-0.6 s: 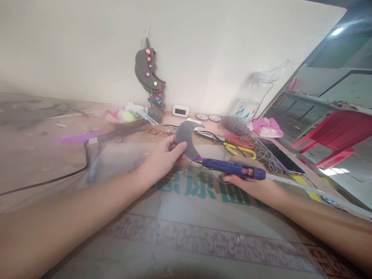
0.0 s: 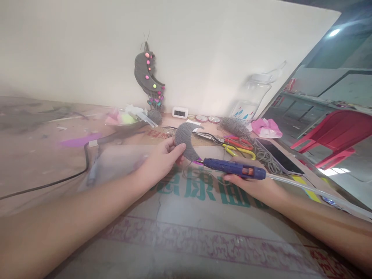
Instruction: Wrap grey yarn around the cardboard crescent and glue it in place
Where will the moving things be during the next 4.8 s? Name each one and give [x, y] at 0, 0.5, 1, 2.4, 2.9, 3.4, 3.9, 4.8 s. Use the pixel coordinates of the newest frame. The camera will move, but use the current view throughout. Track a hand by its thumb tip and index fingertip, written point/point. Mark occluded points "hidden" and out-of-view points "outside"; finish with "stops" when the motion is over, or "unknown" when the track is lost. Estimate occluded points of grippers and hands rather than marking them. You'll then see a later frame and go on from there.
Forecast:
grey yarn-wrapped crescent with purple tip: [183, 139] [183, 137] [183, 136] [178, 133] [175, 133] [172, 130] [190, 146] [191, 144]
blue hot glue gun: [235, 168] [237, 167] [237, 165] [204, 118] stops
left hand: [188, 145]/[183, 153] [188, 144]/[185, 151] [187, 142]/[185, 150] [185, 142]/[183, 146] [186, 142]/[182, 145] [187, 143]/[183, 144] [190, 156]/[195, 155] [202, 169]/[194, 153]
right hand: [221, 175]/[227, 174] [222, 172]/[234, 176] [225, 170]/[230, 173] [202, 122]/[202, 121] [214, 123]/[215, 127] [193, 163]/[187, 166] [199, 175]/[201, 184] [216, 161]/[217, 168]

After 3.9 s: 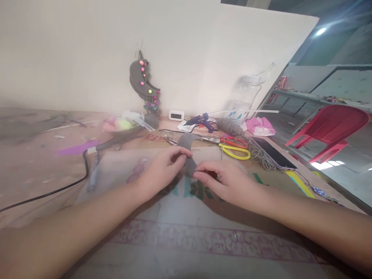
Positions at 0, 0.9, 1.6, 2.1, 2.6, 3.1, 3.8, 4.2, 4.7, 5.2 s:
grey yarn-wrapped crescent with purple tip: [186, 147] [187, 145] [186, 144] [184, 140] [187, 138] [187, 139] [190, 142] [189, 142] [190, 144] [195, 150]
left hand: [186, 158]/[192, 156] [198, 169]/[191, 154] [198, 170]/[190, 155] [187, 154]/[187, 153] [196, 168]/[193, 156] [195, 165]/[192, 156] [195, 160]/[184, 131] [196, 162]/[198, 158] [197, 164]/[197, 165] [199, 168]/[194, 139]
right hand: [195, 175]/[198, 183] [211, 160]/[213, 168] [207, 167]/[208, 174] [205, 166]/[206, 174] [204, 167]/[206, 174] [212, 155]/[211, 154] [200, 171]/[205, 175] [203, 166]/[201, 166] [204, 164]/[207, 172] [202, 168]/[206, 173]

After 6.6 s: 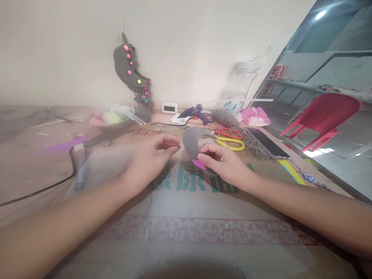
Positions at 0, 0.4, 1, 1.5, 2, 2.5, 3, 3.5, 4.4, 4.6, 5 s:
grey yarn-wrapped crescent with purple tip: [191, 141] [193, 139] [192, 139] [191, 140] [189, 140] [193, 136] [191, 137] [191, 137] [194, 135] [203, 128] [204, 126]
left hand: [178, 146]/[179, 145] [181, 148]/[184, 145] [179, 153]/[180, 152] [179, 150]/[180, 151] [191, 161]/[187, 169] [170, 136]/[173, 149] [192, 162]/[190, 164] [186, 161]/[187, 166] unknown
right hand: [197, 156]/[203, 162] [198, 153]/[204, 161] [197, 154]/[203, 161] [197, 154]/[203, 162] [196, 159]/[201, 163] [199, 154]/[204, 160] [198, 157]/[202, 161] [198, 158]/[201, 161] [200, 153]/[203, 159] [207, 142]/[210, 147] [206, 141]/[210, 146]

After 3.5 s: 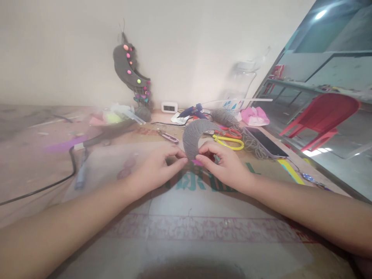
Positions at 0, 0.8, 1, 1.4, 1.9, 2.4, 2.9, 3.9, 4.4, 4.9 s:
grey yarn-wrapped crescent with purple tip: [191, 136] [194, 134] [203, 127] [203, 126] [194, 133] [181, 137] [176, 135] stops
right hand: [198, 157]/[201, 161] [199, 153]/[203, 158] [207, 142]/[210, 147] [205, 140]/[210, 146] [200, 151]/[203, 156] [193, 161]/[190, 155] [191, 165]/[192, 165] [193, 160]/[188, 153] [197, 151]/[201, 157] [201, 145]/[195, 146]

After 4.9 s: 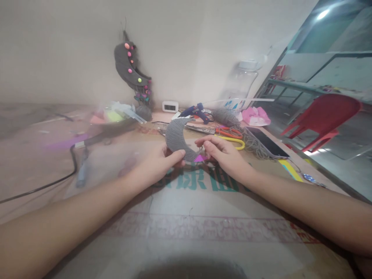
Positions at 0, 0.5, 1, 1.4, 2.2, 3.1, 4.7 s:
grey yarn-wrapped crescent with purple tip: [176, 136] [178, 137] [172, 130] [173, 123] [165, 129] [166, 131] [164, 127]
blue hot glue gun: [194, 111] [194, 111] [194, 111] [194, 111] [194, 111] [194, 111] [218, 167]
left hand: [186, 152]/[182, 163] [189, 155]/[186, 158] [186, 148]/[180, 160] [187, 146]/[182, 139] [172, 135]/[169, 149] [177, 137]/[176, 151] [175, 135]/[171, 151]
right hand: [202, 144]/[196, 146] [193, 162]/[197, 166] [204, 143]/[206, 136] [199, 152]/[202, 156] [196, 158]/[195, 158] [197, 121]/[198, 117] [208, 178]/[210, 171]

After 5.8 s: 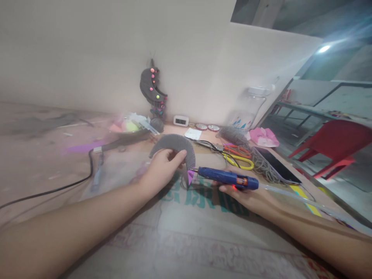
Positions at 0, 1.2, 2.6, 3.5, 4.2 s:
blue hot glue gun: hidden [226, 180] [228, 176] [232, 160] [211, 123]

